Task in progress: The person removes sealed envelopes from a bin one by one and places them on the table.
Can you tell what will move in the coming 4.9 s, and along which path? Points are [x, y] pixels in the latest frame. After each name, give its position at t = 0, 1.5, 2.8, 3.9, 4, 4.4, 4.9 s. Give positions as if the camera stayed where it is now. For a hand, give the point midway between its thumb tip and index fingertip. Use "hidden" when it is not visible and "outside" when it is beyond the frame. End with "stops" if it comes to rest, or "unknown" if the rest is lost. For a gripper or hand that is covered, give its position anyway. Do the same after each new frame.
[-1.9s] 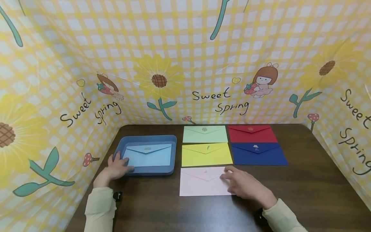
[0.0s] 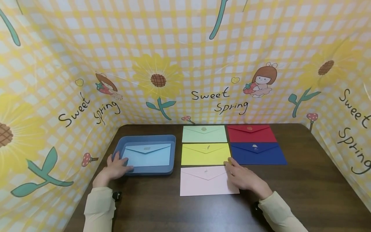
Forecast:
right hand: [219, 166] [216, 161] [201, 169] [182, 172] [179, 174] [169, 171] [159, 171]

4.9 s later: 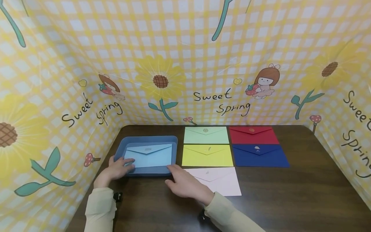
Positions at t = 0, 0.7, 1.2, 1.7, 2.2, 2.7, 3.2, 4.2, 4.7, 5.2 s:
right hand: [161, 172] [162, 163] [162, 162] [162, 167] [160, 168] [158, 167] [159, 169] [157, 162] stops

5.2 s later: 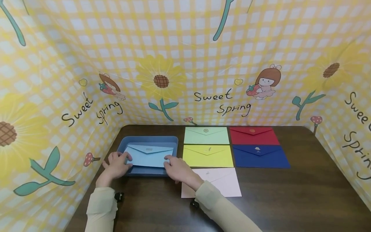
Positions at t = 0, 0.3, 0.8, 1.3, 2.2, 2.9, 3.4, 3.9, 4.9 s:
light blue envelope: [148, 156] [148, 155] [150, 154] [151, 153] [153, 154] [155, 155] [157, 156] stops
right hand: [158, 159] [159, 159] [161, 158] [163, 157] [169, 156] [173, 157] [175, 158] [176, 156] [178, 157]

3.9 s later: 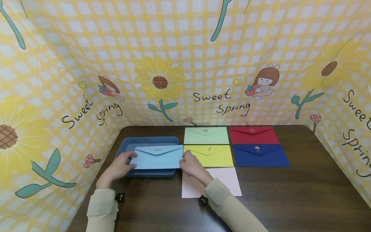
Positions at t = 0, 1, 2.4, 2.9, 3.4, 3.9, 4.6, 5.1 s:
light blue envelope: [158, 157] [159, 157] [165, 156] [167, 156] [170, 156] [173, 155] [177, 156] [183, 157]
left hand: [132, 160] [134, 161] [137, 161] [132, 153] [120, 152] [111, 156] stops
right hand: [176, 157] [178, 157] [183, 157] [185, 157] [187, 156] [190, 156] [195, 157] [201, 157]

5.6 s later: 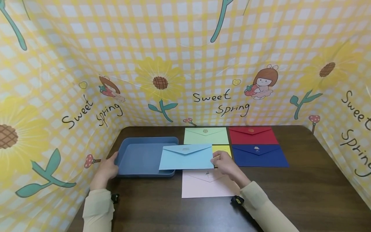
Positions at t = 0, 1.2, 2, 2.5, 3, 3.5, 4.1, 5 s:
light blue envelope: [187, 157] [196, 158] [203, 159] [208, 163] [212, 166] [216, 167] [222, 172] [235, 174]
right hand: [205, 158] [215, 159] [222, 162] [226, 165] [231, 169] [235, 171] [241, 175] [255, 178]

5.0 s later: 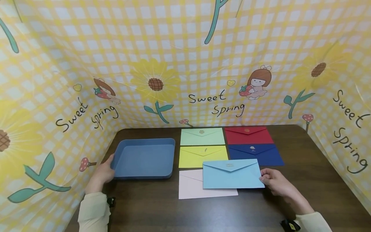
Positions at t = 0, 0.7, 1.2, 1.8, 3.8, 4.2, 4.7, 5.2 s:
light blue envelope: [232, 174] [242, 176] [248, 178] [256, 179] [265, 181] stops
right hand: [251, 177] [261, 180] [268, 182] [277, 184] [284, 184] [280, 185] stops

